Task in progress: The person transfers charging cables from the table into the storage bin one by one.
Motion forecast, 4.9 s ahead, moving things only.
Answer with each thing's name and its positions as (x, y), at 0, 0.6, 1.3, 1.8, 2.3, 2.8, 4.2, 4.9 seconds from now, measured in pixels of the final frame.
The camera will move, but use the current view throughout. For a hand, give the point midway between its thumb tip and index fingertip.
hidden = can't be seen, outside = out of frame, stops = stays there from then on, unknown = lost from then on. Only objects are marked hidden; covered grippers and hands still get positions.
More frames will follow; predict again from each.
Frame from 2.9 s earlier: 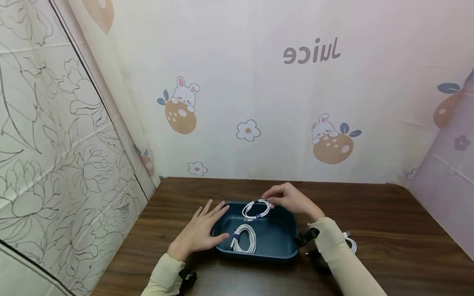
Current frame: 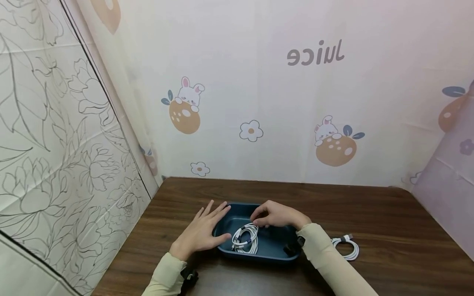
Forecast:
right hand: (260, 223) (265, 215) (278, 210) (292, 207) (305, 205) (317, 204) (351, 217) (351, 233)

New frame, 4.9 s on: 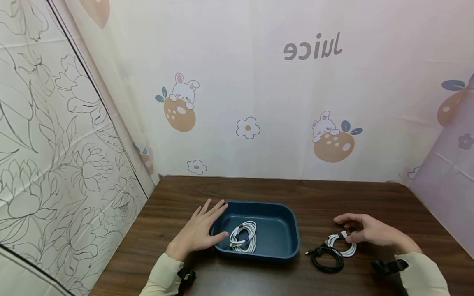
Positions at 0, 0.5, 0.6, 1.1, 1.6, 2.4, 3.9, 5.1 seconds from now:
coiled white charging cable: (341, 244) (341, 244) (341, 244) (341, 244) (339, 242) (338, 236) (329, 220) (307, 204)
right hand: (349, 230) (349, 235) (349, 236) (350, 237) (348, 235) (348, 231) (340, 215) (318, 198)

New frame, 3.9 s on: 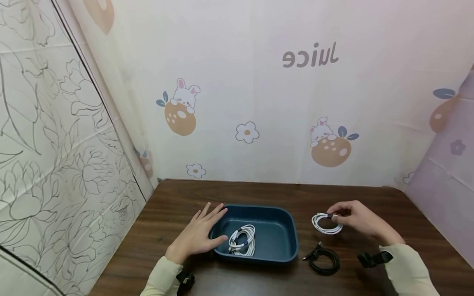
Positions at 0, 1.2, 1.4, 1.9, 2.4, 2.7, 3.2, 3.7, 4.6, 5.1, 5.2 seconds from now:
coiled white charging cable: (327, 223) (305, 207) (300, 205) (287, 205) (277, 205) (272, 207) (264, 206) (254, 212) (245, 230) (245, 235) (246, 238)
right hand: (338, 219) (316, 201) (310, 199) (297, 198) (287, 199) (282, 200) (274, 200) (264, 204) (253, 217) (253, 220) (253, 221)

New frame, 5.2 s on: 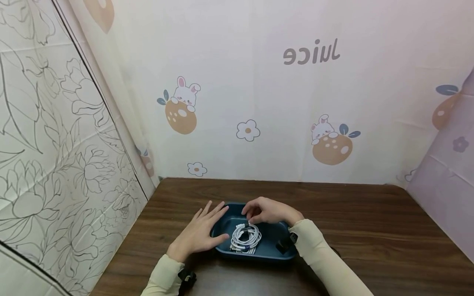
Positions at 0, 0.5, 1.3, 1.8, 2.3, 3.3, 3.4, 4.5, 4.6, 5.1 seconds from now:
right hand: (254, 219) (256, 218) (274, 210) (294, 207) (308, 210) (321, 220) (321, 220) (321, 225) (321, 225) (322, 230)

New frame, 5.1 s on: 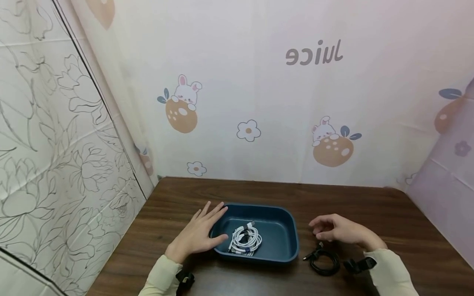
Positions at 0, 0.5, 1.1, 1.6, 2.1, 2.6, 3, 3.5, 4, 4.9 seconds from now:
coiled black charging cable: (323, 261) (323, 261) (323, 261) (323, 261) (322, 260) (321, 255) (320, 255) (320, 255) (318, 251) (323, 241)
right hand: (321, 232) (322, 236) (326, 241) (329, 249) (328, 250) (329, 247) (329, 246) (327, 245) (326, 242) (332, 231)

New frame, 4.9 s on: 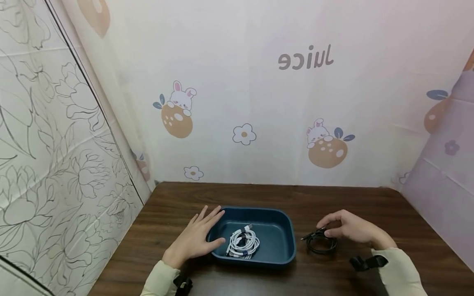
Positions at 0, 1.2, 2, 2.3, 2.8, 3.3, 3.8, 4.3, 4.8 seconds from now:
coiled black charging cable: (320, 242) (325, 224) (327, 223) (324, 224) (318, 224) (312, 221) (305, 215) (294, 214) (284, 214)
right hand: (329, 232) (335, 216) (336, 215) (335, 216) (327, 215) (321, 211) (315, 205) (304, 205) (295, 205)

